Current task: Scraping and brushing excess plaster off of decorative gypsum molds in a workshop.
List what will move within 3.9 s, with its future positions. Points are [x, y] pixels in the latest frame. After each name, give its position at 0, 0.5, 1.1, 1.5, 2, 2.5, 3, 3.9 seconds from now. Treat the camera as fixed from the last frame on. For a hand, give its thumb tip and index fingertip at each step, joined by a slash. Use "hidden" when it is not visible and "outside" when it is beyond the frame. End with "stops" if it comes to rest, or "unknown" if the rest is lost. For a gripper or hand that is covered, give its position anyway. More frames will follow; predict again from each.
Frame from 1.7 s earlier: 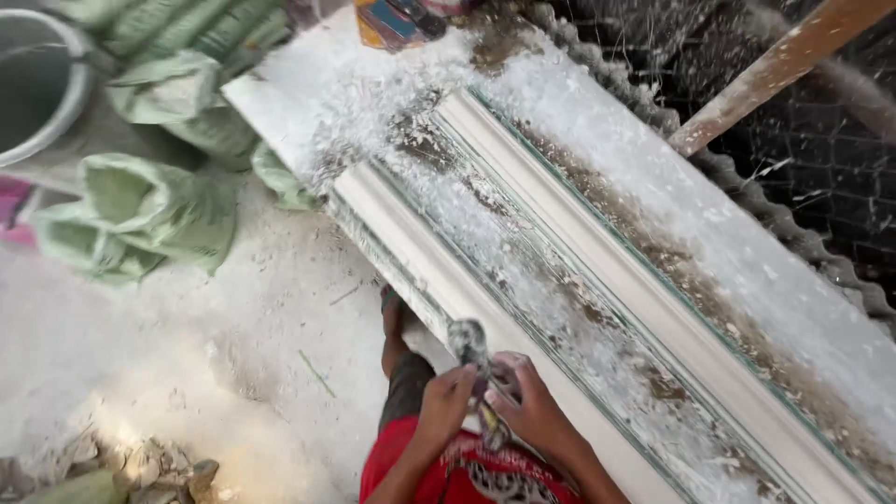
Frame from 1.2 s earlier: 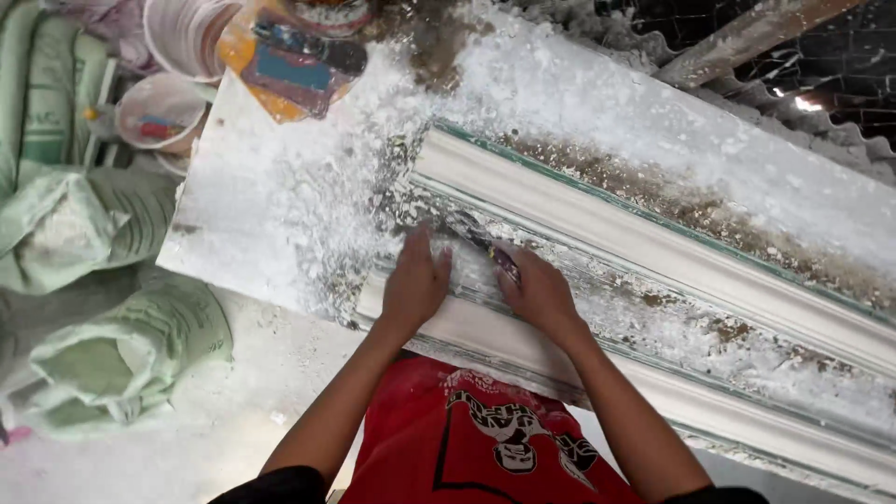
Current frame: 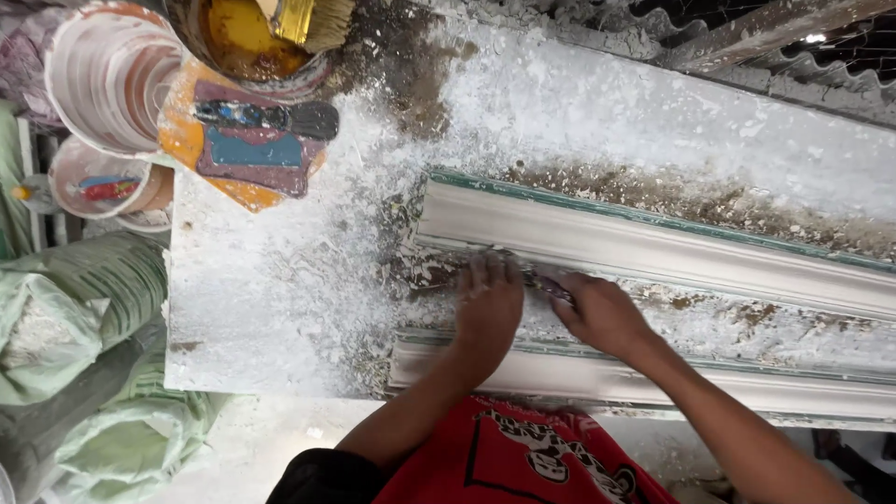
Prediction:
plaster-caked metal scraper: [532, 279] [493, 268] [497, 268] [477, 268] [434, 266] [434, 281] [408, 229] [422, 205]
left hand: [502, 290]/[498, 256] [473, 286]/[471, 247] [476, 275]/[468, 248] [456, 277]/[453, 239] [417, 271]/[414, 233] [442, 304]/[455, 294] [389, 249]/[378, 227] [401, 219]/[418, 212]
right hand: [549, 300]/[533, 263] [518, 289]/[507, 259] [507, 288]/[501, 260] [491, 287]/[483, 260] [448, 281]/[458, 258] [468, 341]/[467, 308] [589, 272]/[597, 264] [565, 276]/[590, 251]

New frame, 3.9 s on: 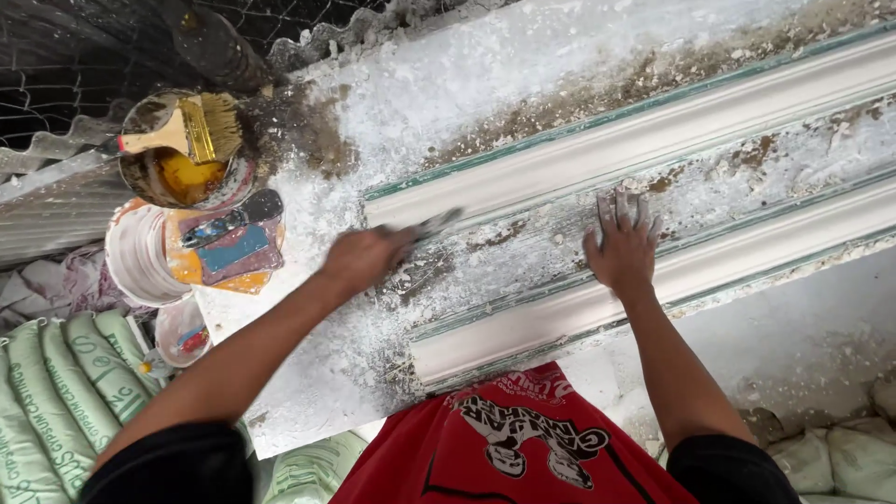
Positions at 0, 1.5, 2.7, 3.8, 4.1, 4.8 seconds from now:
plaster-caked metal scraper: [419, 231] [488, 221] [621, 145] [640, 145] [589, 176] [538, 207]
left hand: [406, 251]/[420, 237] [466, 238]/[486, 207] [602, 155]/[606, 151] [621, 143]/[631, 143] [578, 181]/[593, 169] [487, 234]/[527, 205]
right hand: [590, 227]/[604, 192] [588, 223]/[601, 187] [582, 219]/[597, 188] [697, 190]/[698, 204] [710, 176]/[732, 143] [714, 180]/[733, 144]

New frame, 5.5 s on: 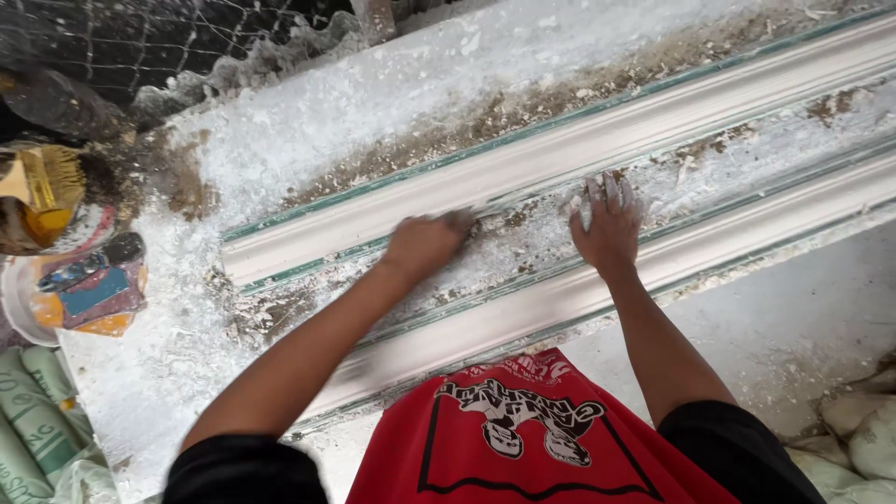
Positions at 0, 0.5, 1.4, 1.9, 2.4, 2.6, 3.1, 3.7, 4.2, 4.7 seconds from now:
plaster-caked metal scraper: [465, 220] [484, 197] [582, 158] [563, 186] [670, 151] [684, 153] [640, 174] [654, 181] [694, 166] [569, 200]
left hand: [450, 234]/[461, 214] [465, 207]/[468, 203] [553, 173]/[561, 162] [534, 207]/[558, 176] [654, 152]/[649, 157] [656, 162]/[659, 163] [593, 201]/[632, 169] [603, 203]/[649, 177] [663, 177]/[685, 155] [555, 213]/[572, 182]
right hand: [573, 209]/[589, 175] [574, 209]/[595, 172] [571, 211]/[594, 180] [571, 208]/[593, 173] [647, 231]/[660, 212] [678, 226]/[683, 210] [697, 213]/[699, 199] [679, 209]/[695, 184] stops

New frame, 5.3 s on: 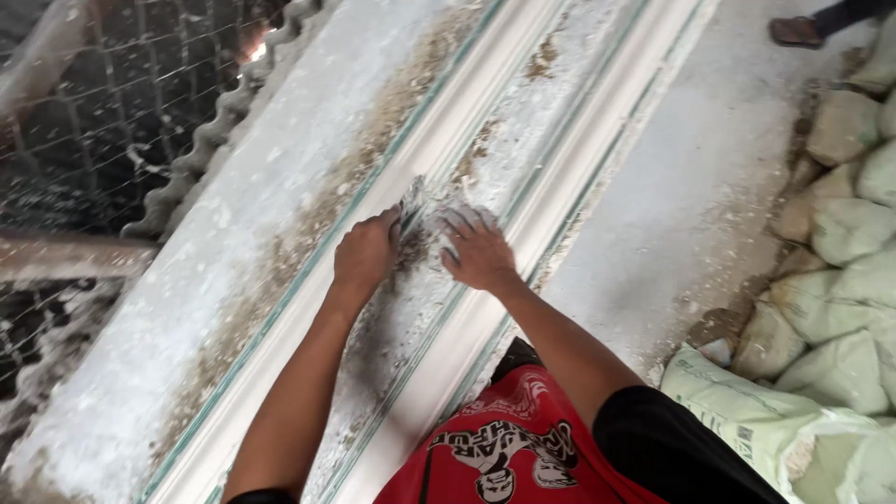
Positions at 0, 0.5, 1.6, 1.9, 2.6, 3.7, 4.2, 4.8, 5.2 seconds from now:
plaster-caked metal scraper: [403, 218] [363, 264] [444, 197] [464, 132] [470, 147] [488, 132] [512, 71] [538, 30] [531, 62]
left hand: [392, 230]/[395, 214] [352, 284]/[358, 258] [431, 221]/[434, 190] [460, 151]/[462, 143] [465, 163]/[464, 145] [474, 151]/[477, 130] [502, 94]/[503, 69] [531, 37]/[525, 45] [526, 62]/[514, 78]
right hand: [440, 253]/[442, 221] [438, 258]/[444, 224] [437, 281]/[443, 254] [473, 265]/[460, 241] [540, 126]/[539, 92] [546, 133]/[546, 102] [586, 131]/[578, 112] [595, 121]/[589, 102] [605, 105]/[598, 86]

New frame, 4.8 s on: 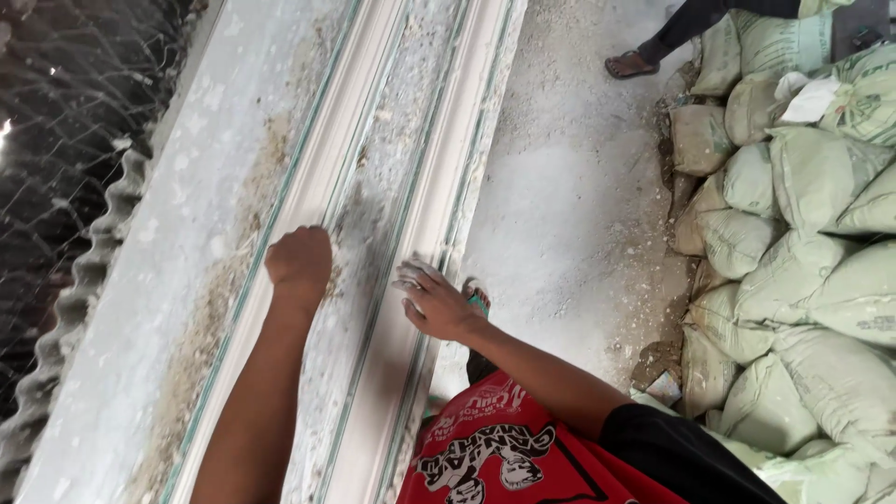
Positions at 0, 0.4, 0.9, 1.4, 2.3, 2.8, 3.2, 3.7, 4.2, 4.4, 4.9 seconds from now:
plaster-caked metal scraper: [321, 232] [316, 273] [335, 252] [326, 277] [331, 269] [353, 239] [340, 270] [329, 252] [336, 230] [385, 142] [362, 158]
left hand: [312, 245]/[313, 248] [306, 282]/[304, 293] [324, 256]/[322, 269] [320, 302]/[318, 288] [327, 304]/[323, 273] [344, 266]/[343, 246] [325, 315]/[329, 273] [321, 278]/[323, 263] [335, 242]/[336, 235] [376, 155]/[378, 160] [352, 158]/[354, 162]
right hand: [406, 303]/[396, 283] [414, 282]/[403, 263] [392, 268]/[388, 246] [376, 245]/[365, 217] [372, 242]/[362, 212] [383, 239]/[382, 213] [386, 238]/[380, 206] [382, 245]/[377, 214] [383, 251]/[379, 220] [381, 263]/[377, 232] [411, 212]/[406, 182]

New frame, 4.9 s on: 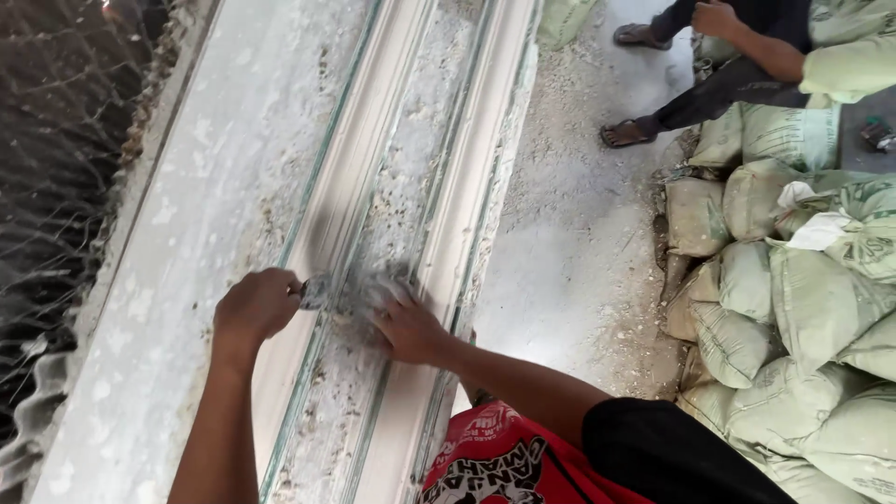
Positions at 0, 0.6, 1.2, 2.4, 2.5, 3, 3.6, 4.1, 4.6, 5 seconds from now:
plaster-caked metal scraper: [305, 293] [313, 295] [320, 294] [328, 277] [328, 277] [316, 336] [309, 370] [343, 265] [318, 334] [316, 346]
left hand: [290, 298]/[296, 295] [297, 301]/[304, 299] [299, 298]/[306, 299] [320, 300]/[319, 290] [325, 310]/[322, 292] [316, 374]/[307, 348] [296, 436]/[296, 384] [335, 297]/[332, 279] [314, 382]/[310, 344] [312, 401]/[305, 361]
right hand: [367, 342]/[362, 305] [377, 309]/[370, 278] [377, 307]/[374, 278] [373, 296]/[365, 271] [370, 293]/[370, 271] [370, 294]/[358, 261] [374, 290]/[365, 257] [373, 309]/[373, 279] [373, 304]/[366, 266] [373, 302]/[360, 266]

